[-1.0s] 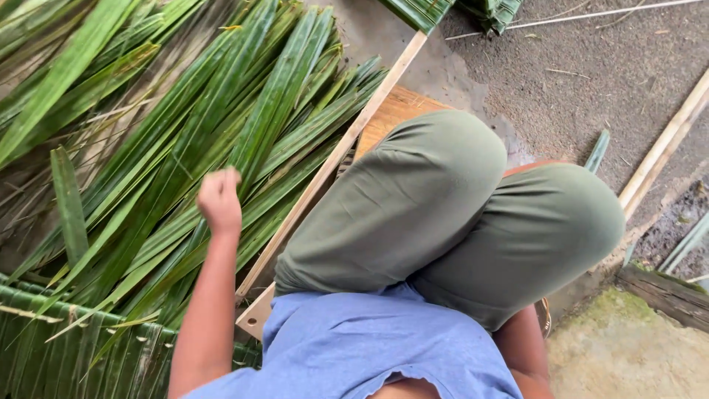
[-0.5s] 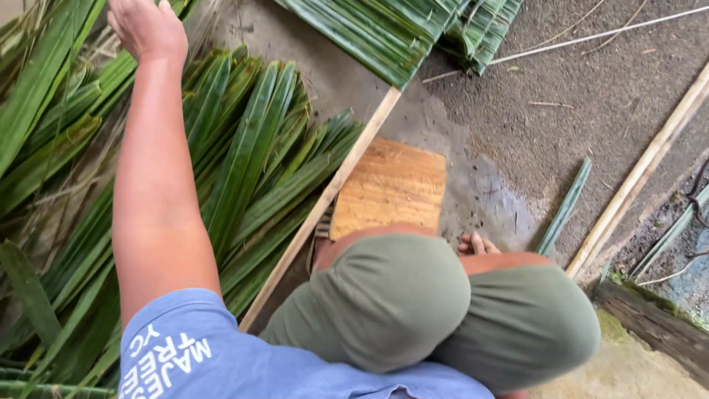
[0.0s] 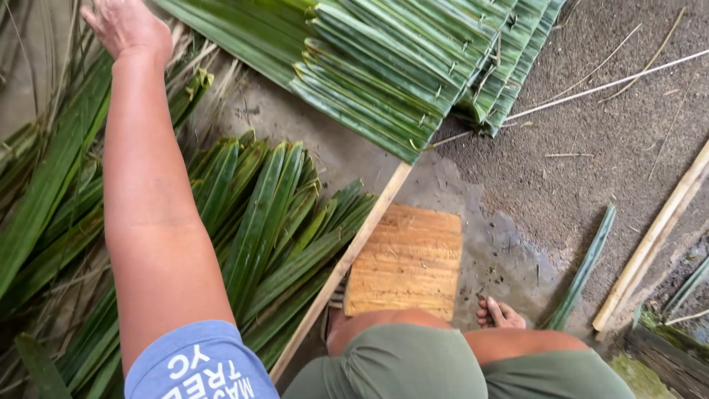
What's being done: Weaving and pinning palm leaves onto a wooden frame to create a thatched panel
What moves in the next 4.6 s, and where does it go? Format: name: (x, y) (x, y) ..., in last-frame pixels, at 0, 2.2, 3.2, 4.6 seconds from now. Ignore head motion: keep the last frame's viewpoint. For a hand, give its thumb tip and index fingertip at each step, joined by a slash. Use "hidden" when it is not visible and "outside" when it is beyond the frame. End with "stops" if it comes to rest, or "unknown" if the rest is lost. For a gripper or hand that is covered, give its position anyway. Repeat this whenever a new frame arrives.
thin pale binding strip: hidden hidden (561, 189) (614, 294)
left hand: (139, 19)/outside (263, 326)/(263, 330) outside/(468, 383) (467, 386)/(462, 352)
right hand: (489, 303)/(481, 309) outside (436, 254)/(431, 247) (540, 291)/(549, 285)

